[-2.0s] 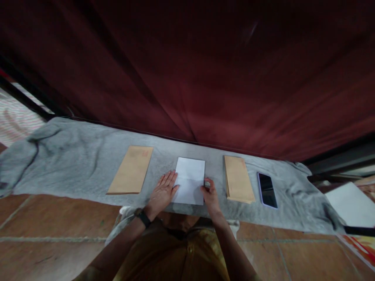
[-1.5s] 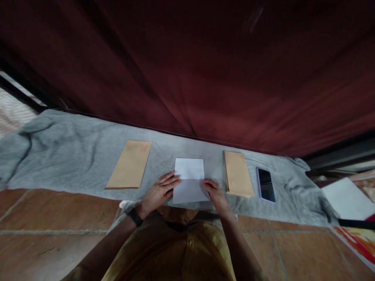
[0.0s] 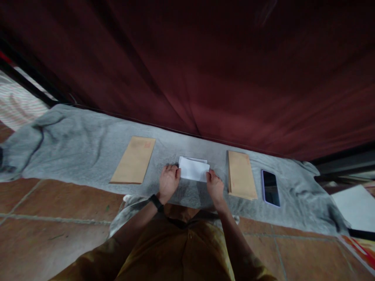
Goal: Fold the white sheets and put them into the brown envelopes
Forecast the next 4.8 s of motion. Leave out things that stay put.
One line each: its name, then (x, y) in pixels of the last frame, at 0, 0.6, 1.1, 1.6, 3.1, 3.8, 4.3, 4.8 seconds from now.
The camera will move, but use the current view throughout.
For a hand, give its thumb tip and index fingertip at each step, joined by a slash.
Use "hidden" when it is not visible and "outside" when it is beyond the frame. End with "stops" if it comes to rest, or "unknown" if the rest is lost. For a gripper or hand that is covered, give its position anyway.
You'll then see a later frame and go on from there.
left hand: (179, 170)/(179, 173) (179, 168)/(178, 171) (179, 167)/(177, 169) (181, 168)/(180, 165) (183, 173)/(180, 161) (186, 179)/(189, 172) (182, 162)/(181, 167) (177, 165)/(178, 162)
right hand: (208, 175)/(208, 174) (207, 171)/(208, 172) (206, 170)/(208, 170) (206, 170)/(207, 168) (198, 174)/(203, 164) (196, 179)/(190, 173) (204, 162)/(202, 163) (183, 177)/(183, 168)

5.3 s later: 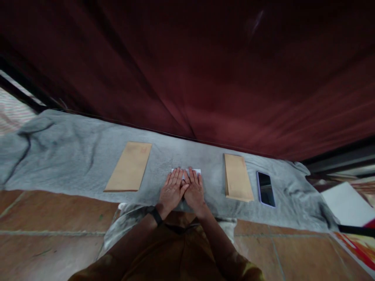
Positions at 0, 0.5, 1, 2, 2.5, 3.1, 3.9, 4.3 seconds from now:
left hand: (187, 186)/(183, 173) (185, 186)/(178, 171) (178, 186)/(177, 173) (175, 187)/(173, 173) (176, 187)/(174, 173) (177, 176)/(176, 180) unknown
right hand: (184, 184)/(184, 172) (196, 184)/(201, 173) (184, 183)/(187, 171) (201, 174)/(199, 171) (200, 179)/(199, 179) (199, 184)/(197, 186) (207, 186)/(206, 173) (205, 182)/(200, 178)

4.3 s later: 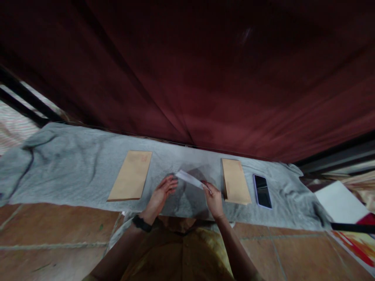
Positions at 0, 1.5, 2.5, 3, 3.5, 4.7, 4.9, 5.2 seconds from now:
white paper sheet: (190, 180) (196, 183) (206, 184) (202, 189) (205, 191) (201, 189) stops
brown envelope: (131, 176) (133, 171) (164, 176) stops
left hand: (172, 181)/(174, 179) (133, 178)/(133, 174) (181, 190)/(179, 179) (186, 191)/(185, 176) (174, 196)/(184, 172) stops
right hand: (205, 188)/(199, 184) (203, 189)/(201, 191) (213, 191)/(210, 189) (209, 195)/(208, 193) (213, 196)/(211, 194) (209, 195)/(208, 197) (209, 190)/(207, 193) (209, 188)/(209, 195)

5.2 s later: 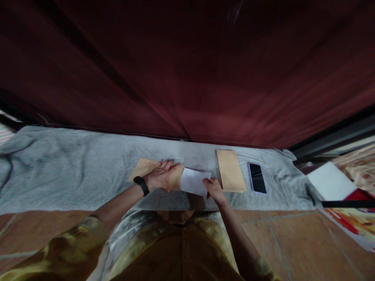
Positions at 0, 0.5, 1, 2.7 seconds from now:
right hand: (203, 180)/(204, 187) (201, 181)/(199, 183) (200, 182)/(200, 184) (194, 181)/(194, 181)

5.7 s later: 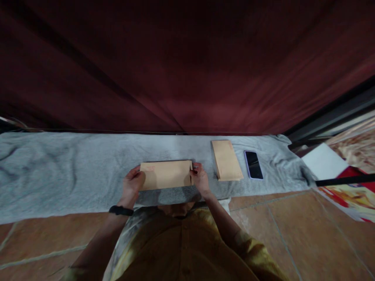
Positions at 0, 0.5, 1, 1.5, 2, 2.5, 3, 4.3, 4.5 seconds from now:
brown envelope: (166, 175) (166, 174) (166, 175) (170, 170) (169, 171) (172, 167) (175, 164) (180, 159) (179, 159)
right hand: (192, 172)/(192, 165) (192, 173)/(188, 174) (191, 174)/(190, 176) (193, 174)/(191, 175) (191, 174)/(191, 173) (193, 175)/(192, 174) (192, 174)/(192, 172) (193, 177)/(192, 169) (193, 179)/(189, 174)

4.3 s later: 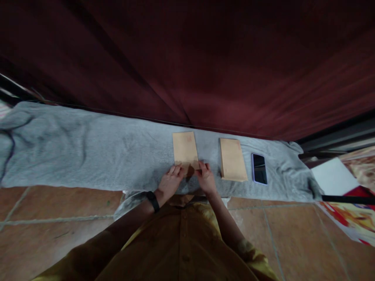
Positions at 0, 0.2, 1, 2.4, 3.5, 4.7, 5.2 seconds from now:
left hand: (179, 177)/(184, 171) (180, 178)/(186, 173) (181, 178)/(186, 175) (183, 180)/(188, 176) (186, 188)/(188, 175) (184, 193)/(183, 176) (186, 192)/(183, 175)
right hand: (197, 171)/(196, 163) (196, 173)/(193, 167) (196, 171)/(193, 171) (199, 170)/(198, 171) (183, 186)/(185, 171) (185, 186)/(186, 172) (198, 175)/(200, 167)

